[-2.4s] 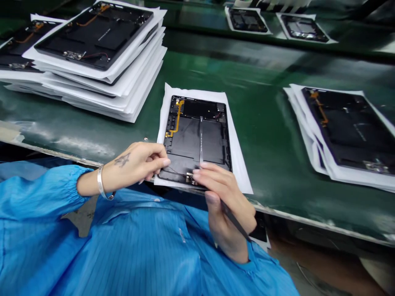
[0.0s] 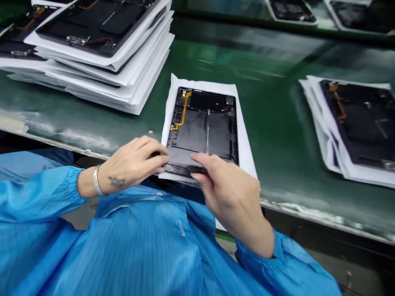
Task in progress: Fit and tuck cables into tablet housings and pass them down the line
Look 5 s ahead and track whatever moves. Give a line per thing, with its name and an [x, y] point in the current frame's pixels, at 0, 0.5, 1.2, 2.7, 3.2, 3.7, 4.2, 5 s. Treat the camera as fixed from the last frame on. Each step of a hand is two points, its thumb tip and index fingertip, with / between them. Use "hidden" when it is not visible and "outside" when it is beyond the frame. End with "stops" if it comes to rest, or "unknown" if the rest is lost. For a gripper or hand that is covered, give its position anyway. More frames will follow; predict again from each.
black plastic pry tool: [196, 169] [191, 168] hidden [210, 226] [225, 222] [213, 175] [211, 176] [242, 189]
left hand: [162, 167]/[170, 156] [168, 169]/[176, 147] [169, 168]/[177, 150] [165, 170]/[174, 160] [168, 176]/[176, 164] [174, 181]/[180, 164] [173, 178]/[179, 165] [168, 169]/[176, 163]
right hand: [194, 172]/[190, 156] [186, 168]/[169, 160] [173, 169]/[174, 166] [181, 194]/[177, 177] [201, 188]/[195, 176] [185, 165]/[177, 166] [183, 167]/[176, 167] [208, 174]/[201, 174]

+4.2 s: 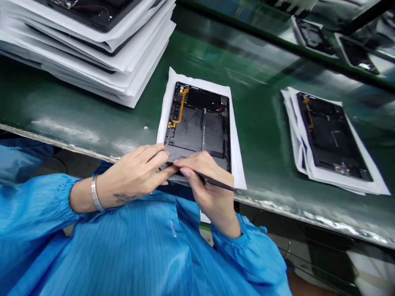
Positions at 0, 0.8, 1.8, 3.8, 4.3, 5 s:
black tablet housing with white liner sheet: [200, 128] [200, 128] [200, 128] [218, 139] [243, 85] hidden
black plastic pry tool: [209, 178] [237, 191] [217, 171] [181, 150] [198, 155] [224, 163]
left hand: [168, 178]/[174, 165] [163, 169]/[172, 163] [152, 174]/[165, 167] unknown
right hand: [180, 168]/[173, 168] [203, 175]/[198, 176] [206, 165]/[196, 149] [186, 159]/[177, 140] [241, 160]/[235, 136] [214, 157]/[211, 144]

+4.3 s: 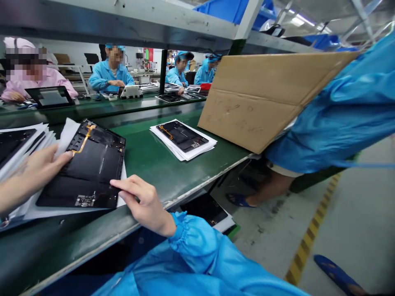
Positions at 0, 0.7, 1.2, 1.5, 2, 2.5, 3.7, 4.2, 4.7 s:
black tablet housing with white liner sheet: [86, 167] outside outside outside outside outside hidden hidden hidden
black plastic pry tool: [108, 207] [128, 197] [130, 196] [129, 198] [127, 202] [139, 210] [159, 152] [344, 72] [347, 87]
open cardboard box: [262, 99] [262, 99] [262, 99] [262, 99] [262, 99] [262, 99] [262, 99] [272, 86] [268, 94]
left hand: [74, 154]/[62, 161] outside outside outside [97, 216]/[114, 200] [115, 203]/[126, 186] unknown
right hand: [119, 193]/[109, 184] [122, 199]/[112, 193] [122, 201]/[116, 189] unknown

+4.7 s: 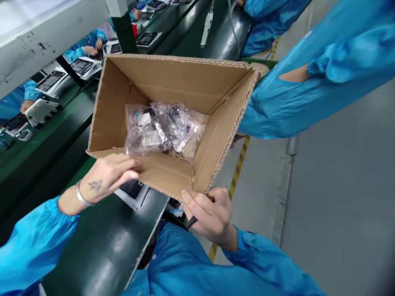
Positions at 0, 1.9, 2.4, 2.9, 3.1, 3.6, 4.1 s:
open cardboard box: [173, 123] [199, 116] [198, 115] [189, 116] [185, 115] [181, 116] [185, 117]
clear zip bag with red seal: [148, 138] [169, 92] [180, 120] [164, 141] [164, 141] [147, 132] [161, 147]
left hand: [139, 171]/[140, 165] [137, 89]/[142, 87] [155, 103]/[160, 98] [139, 111]/[137, 114] [144, 116]/[148, 104] [147, 124]/[147, 123] [181, 137]/[181, 135]

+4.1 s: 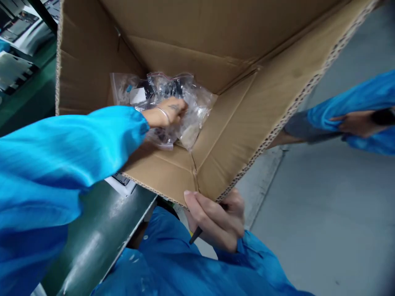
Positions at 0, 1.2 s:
open cardboard box: [191, 95] [198, 100]
clear zip bag with red seal: [157, 132] [129, 112]
left hand: [183, 120]/[182, 119] [111, 87]/[111, 97]

